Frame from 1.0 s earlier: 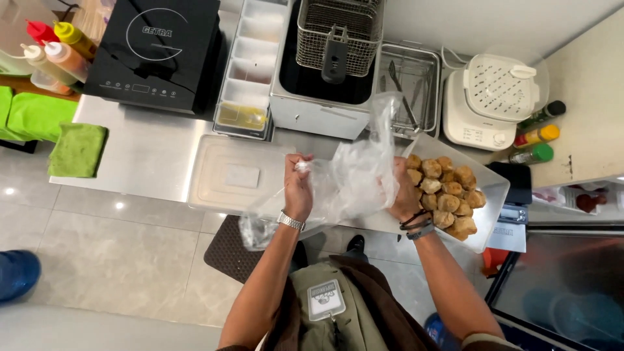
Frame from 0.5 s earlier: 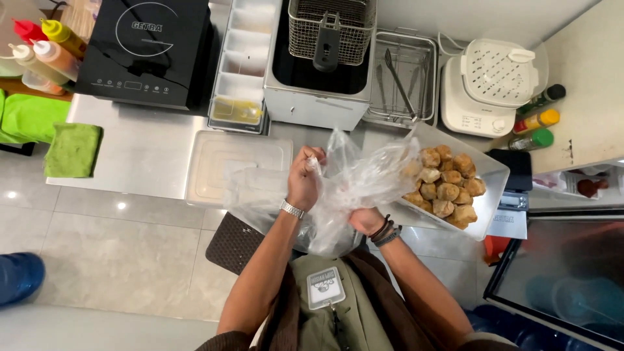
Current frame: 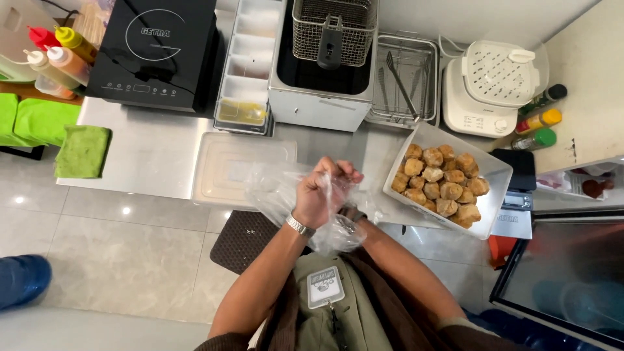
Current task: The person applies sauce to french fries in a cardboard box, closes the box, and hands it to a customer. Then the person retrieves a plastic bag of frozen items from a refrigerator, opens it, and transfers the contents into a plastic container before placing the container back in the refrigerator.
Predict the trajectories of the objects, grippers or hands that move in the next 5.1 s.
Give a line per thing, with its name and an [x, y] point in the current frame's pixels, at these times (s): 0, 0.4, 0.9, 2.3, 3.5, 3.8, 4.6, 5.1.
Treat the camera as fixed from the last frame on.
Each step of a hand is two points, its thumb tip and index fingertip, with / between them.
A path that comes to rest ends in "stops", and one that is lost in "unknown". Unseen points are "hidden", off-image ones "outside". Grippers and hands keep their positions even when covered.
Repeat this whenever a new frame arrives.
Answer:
clear plastic bag: [312, 203] [322, 180] [364, 166] [325, 147] stops
translucent container lid with label: [246, 171] [246, 171] [246, 171] [256, 261] [489, 190] [474, 180] [495, 212] outside
plastic container of fried tofu pieces: [448, 180] [448, 180] [448, 180] [448, 180] [448, 180] [449, 185] [463, 215] [603, 311]
left hand: [329, 182]/[329, 180] [324, 196]/[325, 190] [302, 143]/[302, 140] [162, 297]/[165, 281] [411, 172]/[406, 166] [402, 155]/[398, 146] [412, 183]/[399, 194] [592, 250]/[571, 243]
right hand: [338, 185]/[339, 180] [322, 177]/[329, 171] [376, 206]/[409, 193] [385, 209]/[369, 234] [512, 218]/[507, 218] [493, 204]/[494, 203] [506, 236]/[512, 244] outside

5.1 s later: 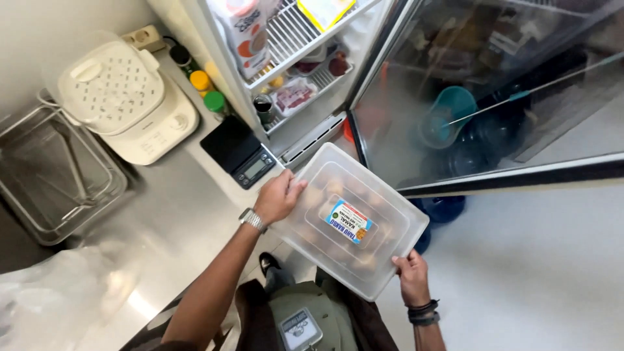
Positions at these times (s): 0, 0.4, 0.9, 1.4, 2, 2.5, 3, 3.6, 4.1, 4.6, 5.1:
translucent container lid with label: [349, 220] [362, 176] [335, 142] [324, 119] hidden hidden hidden [339, 141] [339, 141] hidden hidden
plastic container of fried tofu pieces: [346, 224] [358, 189] [334, 152] [323, 124] hidden hidden hidden [339, 145] [339, 145] hidden hidden
glass refrigerator door: [492, 98] [492, 98] [492, 98] [492, 98] [492, 98] [492, 98] [473, 90] [438, 155] [384, 135] [318, 77] [315, 32]
left hand: [303, 182]/[289, 188] [342, 146]/[331, 147] [316, 123]/[308, 121] [303, 115]/[296, 117] [313, 145]/[304, 142] [337, 189]/[331, 186] [281, 258]/[280, 265] [272, 343]/[271, 344] [274, 324]/[272, 325] [279, 299]/[275, 302] [285, 263]/[283, 265]
right hand: [393, 257]/[392, 251] [377, 225]/[381, 224] [345, 182]/[349, 180] [330, 127]/[333, 128] [324, 153]/[324, 155] unknown

